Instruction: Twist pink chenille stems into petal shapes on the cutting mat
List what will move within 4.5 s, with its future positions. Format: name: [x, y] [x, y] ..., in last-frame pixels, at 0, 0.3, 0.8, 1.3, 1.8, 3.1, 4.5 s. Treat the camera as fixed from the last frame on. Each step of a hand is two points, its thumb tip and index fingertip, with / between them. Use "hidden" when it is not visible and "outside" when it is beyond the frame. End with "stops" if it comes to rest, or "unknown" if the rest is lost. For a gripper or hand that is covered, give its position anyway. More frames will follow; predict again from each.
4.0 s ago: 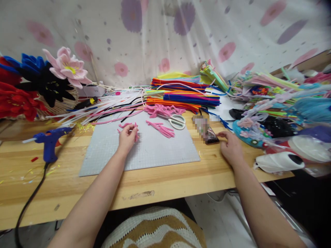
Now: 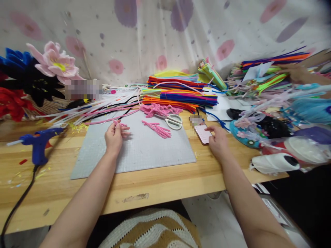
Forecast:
right hand: [213, 137]/[206, 130] [207, 135]/[200, 127] [208, 135]/[201, 128] [209, 134]/[205, 128] [218, 139]/[213, 130] [216, 137]/[210, 129] [224, 145]/[216, 140]

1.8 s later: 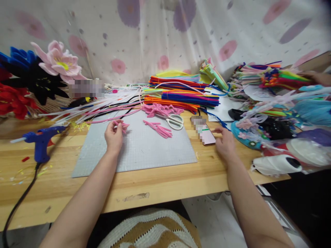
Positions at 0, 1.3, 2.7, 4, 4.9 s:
right hand: [219, 139]/[214, 130] [217, 137]/[211, 129] [225, 146]/[217, 141] [223, 143]/[216, 137] [214, 138]/[206, 131]

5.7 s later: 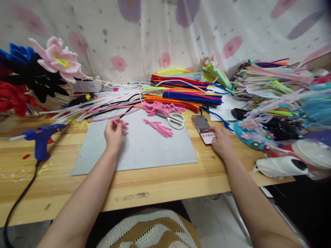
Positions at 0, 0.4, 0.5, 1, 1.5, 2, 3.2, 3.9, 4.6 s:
twisted pink chenille stem piece: [123, 125] [123, 125] [123, 125] [123, 125] [124, 126] [123, 126] [122, 127] [125, 129] [130, 130]
left hand: [122, 123]/[120, 120] [122, 123]/[120, 120] [122, 123]/[121, 120] [120, 119]/[121, 119] [124, 121]/[120, 120] [125, 121]/[123, 120] [122, 120]/[122, 120] [127, 122]/[129, 124] [133, 125]/[135, 125]
right hand: [216, 139]/[207, 130] [216, 139]/[207, 129] [217, 139]/[208, 130] [217, 139]/[210, 130] [211, 138]/[204, 130] [222, 141]/[215, 134] [215, 140]/[217, 135] [208, 135]/[211, 130] [132, 132]/[135, 127]

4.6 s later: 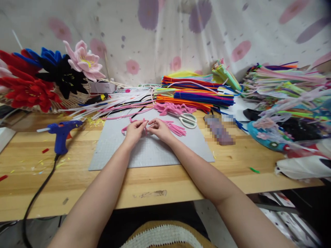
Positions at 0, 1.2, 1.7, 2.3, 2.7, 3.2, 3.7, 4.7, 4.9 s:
twisted pink chenille stem piece: [145, 127] [152, 126] [146, 126] [145, 125] [149, 128] [148, 128] [154, 128] [154, 125] [156, 125]
short pink chenille stem: hidden hidden [165, 124] [162, 121] [159, 128] [153, 127] [156, 126] hidden hidden
left hand: [148, 122]/[149, 122] [150, 128]/[149, 128] [148, 125]/[147, 125] [145, 123]/[144, 123] [150, 127]/[150, 126] [151, 123]/[150, 122] [155, 126]/[157, 125] [155, 127]/[156, 127] [156, 128]/[155, 128]
right hand: [147, 130]/[149, 125] [149, 121]/[153, 127] [173, 127]/[174, 126] [164, 119]/[164, 119] [158, 121]/[162, 121] [152, 127]/[156, 126] [155, 123]/[158, 122] [153, 123]/[153, 122] [156, 120]/[156, 121]

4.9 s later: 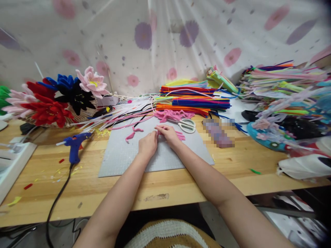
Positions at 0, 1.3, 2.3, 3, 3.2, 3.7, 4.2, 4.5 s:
twisted pink chenille stem piece: [157, 132] [162, 129] [163, 129] [156, 128] [157, 129] stops
right hand: [156, 127]/[157, 128] [164, 124]/[164, 126] [165, 121]/[166, 124] [158, 129]/[160, 129] [157, 130]/[157, 131] [158, 128]/[161, 130] [157, 127]/[158, 130] [154, 132]/[153, 133]

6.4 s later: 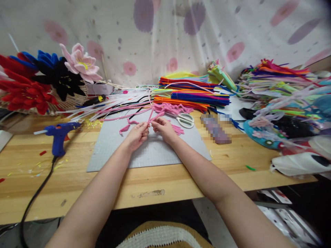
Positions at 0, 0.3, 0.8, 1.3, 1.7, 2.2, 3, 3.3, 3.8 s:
twisted pink chenille stem piece: [149, 123] [147, 124] [144, 133] [147, 133] [148, 134] [148, 123] [148, 135] [148, 125] [143, 125]
left hand: [150, 122]/[148, 126] [148, 122]/[146, 127] [149, 126]/[151, 128] [152, 128]/[151, 130] [152, 129]/[149, 132] [148, 129]/[148, 131] [152, 129]/[149, 130] [149, 130]/[148, 133] [143, 121]/[142, 123]
right hand: [151, 122]/[153, 123] [149, 125]/[149, 125] [151, 124]/[150, 126] [150, 125]/[153, 127] [150, 126]/[152, 127] [149, 125]/[152, 125] [150, 124]/[152, 126] [150, 126]/[151, 127] [142, 119]/[143, 120]

